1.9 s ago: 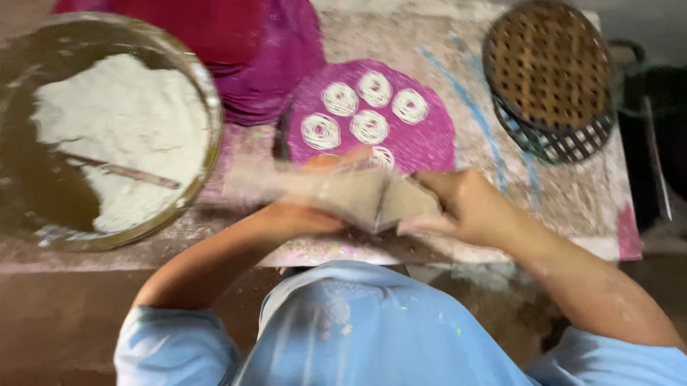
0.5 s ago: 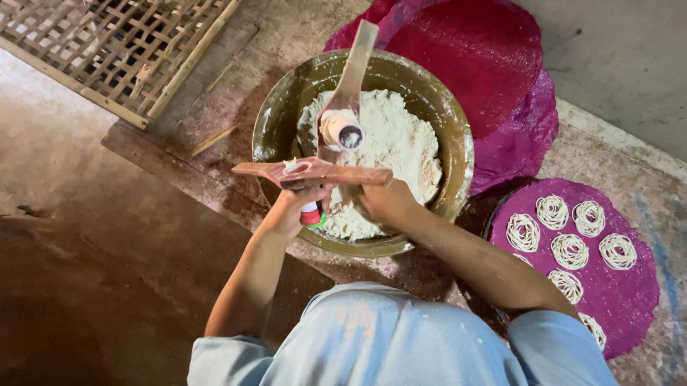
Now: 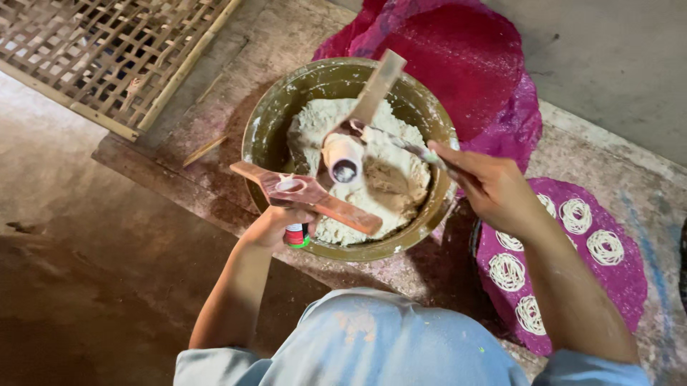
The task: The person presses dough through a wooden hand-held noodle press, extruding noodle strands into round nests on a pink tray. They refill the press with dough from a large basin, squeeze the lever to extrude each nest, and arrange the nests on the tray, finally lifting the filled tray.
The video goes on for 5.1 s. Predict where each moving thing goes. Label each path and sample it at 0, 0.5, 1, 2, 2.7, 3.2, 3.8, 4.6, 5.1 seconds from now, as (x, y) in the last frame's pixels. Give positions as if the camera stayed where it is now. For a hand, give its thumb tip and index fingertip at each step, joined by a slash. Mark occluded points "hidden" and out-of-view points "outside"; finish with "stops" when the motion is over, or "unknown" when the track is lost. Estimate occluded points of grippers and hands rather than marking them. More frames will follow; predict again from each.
wooden noodle press: (317, 182) (319, 147) (337, 171) (270, 166) (286, 153) (270, 168) (322, 176) (323, 142) (315, 135)
flat dough knife: (421, 153) (402, 177) (430, 163) (361, 177) (370, 174) (349, 210) (419, 200) (371, 190) (379, 190)
left hand: (305, 216)/(314, 200) (329, 181)/(329, 159) (349, 185)/(350, 150) (297, 183)/(261, 140) (293, 188)/(295, 162) (298, 168)/(255, 136) (340, 192)/(330, 153) (330, 154)/(328, 122) (323, 150)/(314, 122)
right hand: (452, 176)/(436, 151) (418, 190)/(409, 169) (442, 171)/(429, 155) (403, 184)/(373, 167) (392, 177)/(375, 160) (384, 212)/(353, 201) (446, 209)/(428, 197) (381, 205)/(371, 176) (391, 207)/(375, 182)

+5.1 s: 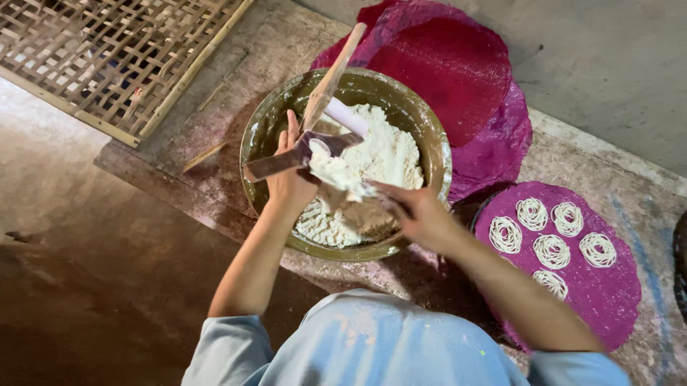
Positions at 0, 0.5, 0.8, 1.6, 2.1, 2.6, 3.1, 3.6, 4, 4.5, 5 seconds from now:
wooden noodle press: (311, 142) (326, 178) (328, 167) (296, 142) (256, 122) (459, 269) (586, 334) outside (677, 336) (622, 344) (594, 316)
flat dough knife: (374, 193) (365, 190) (356, 179) (373, 181) (336, 186) (301, 190) stops
round tray with purple mesh liner: (555, 266) (555, 266) (555, 266) (555, 266) (555, 266) (555, 266) (555, 266) (506, 256) (487, 250) (530, 263) (530, 263)
left hand: (319, 156)/(310, 128) (333, 197)/(333, 163) (341, 193)/(337, 153) (314, 159)/(293, 115) (286, 149)/(276, 129) (434, 282)/(441, 253) (541, 354)/(578, 315) (444, 279)/(421, 238) (446, 193)/(454, 168) (581, 246)/(611, 237) (530, 221)/(544, 228)
right hand: (385, 210)/(370, 186) (392, 197)/(391, 191) (379, 189)/(373, 178) (378, 195)/(365, 172) (358, 189)/(344, 158) (541, 280)/(569, 225) outside/(673, 295) outside/(669, 342) outside/(639, 346) outside (627, 355)/outside

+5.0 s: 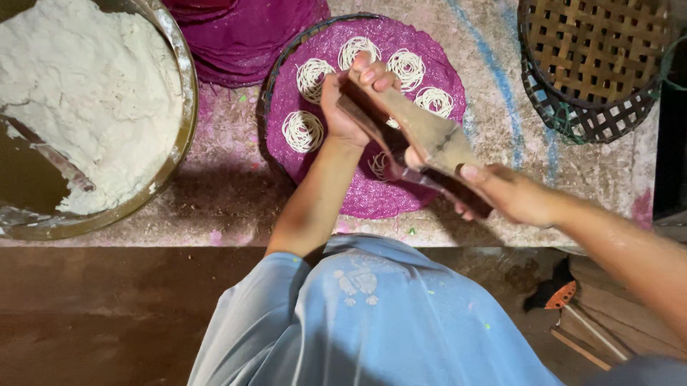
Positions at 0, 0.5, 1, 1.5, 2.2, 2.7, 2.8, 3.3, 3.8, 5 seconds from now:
wooden noodle press: (432, 145) (436, 135) (432, 121) (444, 129) (409, 171) (413, 157) (411, 149) (418, 146) (501, 178) (528, 188)
round crimson mesh sheet: (199, 4) (199, 4) (199, 4) hidden hidden hidden hidden hidden outside (361, 103)
left hand: (342, 68)/(357, 70) (346, 59)/(362, 60) (370, 89)/(392, 121) (366, 154)/(367, 116) (299, 98)/(328, 115) (306, 89)/(333, 102) (306, 77)/(334, 89) (358, 155)/(353, 130) (262, 3)/outside (379, 182)/(404, 159)
right hand: (466, 168)/(459, 206) (470, 159)/(472, 192) (468, 150)/(460, 175) (486, 168)/(457, 189) (447, 188)/(451, 220) (454, 171)/(464, 199) (449, 165)/(457, 192) (448, 173)/(441, 188) (522, 226)/(471, 192) (537, 234)/(491, 197)

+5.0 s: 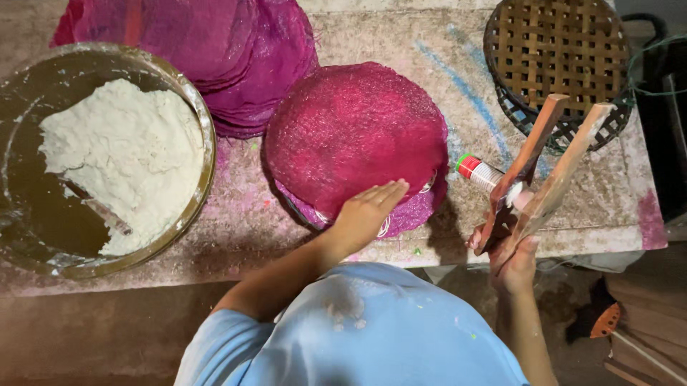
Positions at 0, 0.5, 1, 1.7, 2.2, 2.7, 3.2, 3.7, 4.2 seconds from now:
wooden noodle press: (524, 198) (410, 185) (376, 179) (389, 155) (392, 141) (355, 153) (340, 135) (340, 126) (341, 123)
left hand: (382, 208)/(402, 185) (309, 119)/(364, 105) (269, 119)/(300, 136) (282, 100)/(313, 114) (357, 163)/(354, 141) (254, 106)/(278, 112) (254, 102)/(268, 118) (255, 84)/(270, 100) (282, 119)/(317, 115)
right hand: (541, 241)/(492, 212) (456, 203)/(437, 229) (404, 185)/(411, 208) (421, 164)/(431, 174) (418, 158)/(421, 175) (391, 153)/(406, 187) (368, 133)/(389, 151) (373, 128)/(394, 142) (373, 127)/(388, 146)

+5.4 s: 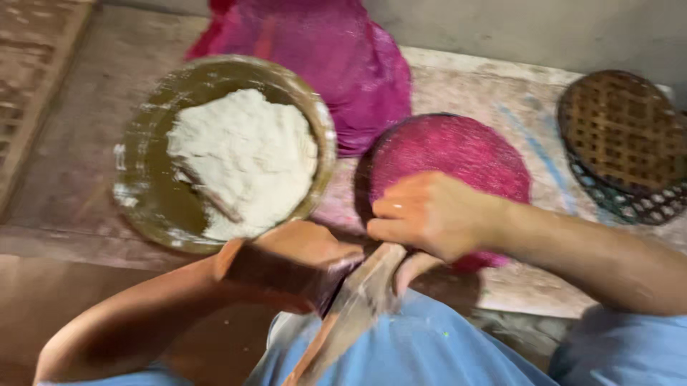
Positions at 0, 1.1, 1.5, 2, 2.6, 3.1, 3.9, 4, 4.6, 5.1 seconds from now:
wooden noodle press: (349, 287) (204, 165) (196, 150) (164, 162) (162, 163) (204, 166) (229, 167) (237, 166) (198, 130) (217, 146)
flat dough knife: (209, 193) hidden hidden (235, 192) (266, 203) (320, 208) (249, 165) (244, 171) (282, 196) (304, 168)
left hand: (331, 305)/(349, 277) (228, 181)/(214, 166) (222, 157)/(199, 135) (193, 164)/(148, 141) (192, 164)/(143, 141) (219, 171)/(197, 143) (237, 176)/(229, 141) (248, 180)/(240, 142) (208, 136)/(205, 116) (216, 145)/(195, 108)
right hand: (400, 290)/(392, 237) (248, 162)/(245, 135) (261, 154)/(249, 133) (243, 201)/(235, 182) (287, 212)/(292, 208) (338, 213)/(324, 205) (289, 179)/(278, 161) (268, 180)/(267, 168) (292, 206)/(280, 182) (306, 171)/(301, 165)

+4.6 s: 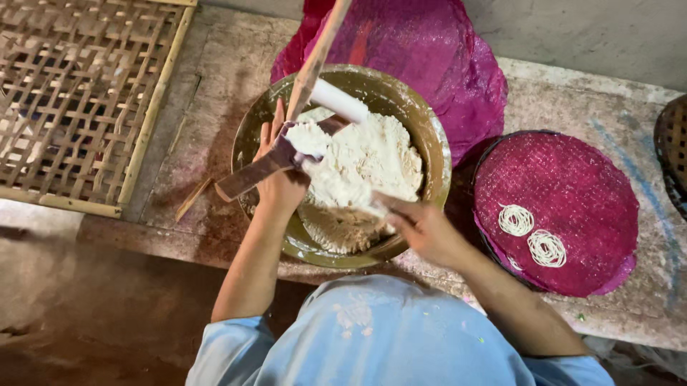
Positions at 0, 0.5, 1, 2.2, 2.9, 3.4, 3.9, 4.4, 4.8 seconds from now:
wooden noodle press: (298, 137) (314, 153) (309, 164) (303, 121) (380, 218) (500, 237) (632, 224) (609, 223) (570, 248)
flat dough knife: (376, 207) (410, 182) (396, 176) (368, 186) hidden hidden (303, 211) hidden hidden
round tray with purple mesh liner: (554, 214) (554, 214) (554, 214) (554, 214) (554, 214) (554, 214) (513, 209) (517, 217) (563, 211)
round crimson mesh sheet: (556, 212) (556, 212) (556, 212) (556, 212) (556, 212) (556, 212) (514, 205) (518, 214) (565, 207)
left hand: (307, 143)/(307, 124) (313, 152)/(298, 115) (326, 179)/(323, 141) (302, 133)/(274, 89) (368, 247)/(368, 217) (475, 257)/(485, 227) (465, 149)/(457, 139) (452, 224)/(438, 205) (491, 167)/(537, 148)
right hand: (388, 218)/(377, 194) (415, 186)/(405, 179) (440, 192)/(414, 164) (373, 204)/(368, 188) (453, 208)/(451, 132) (556, 280)/(532, 181) (608, 289)/(597, 252) (592, 285)/(589, 246) (619, 269)/(555, 292)

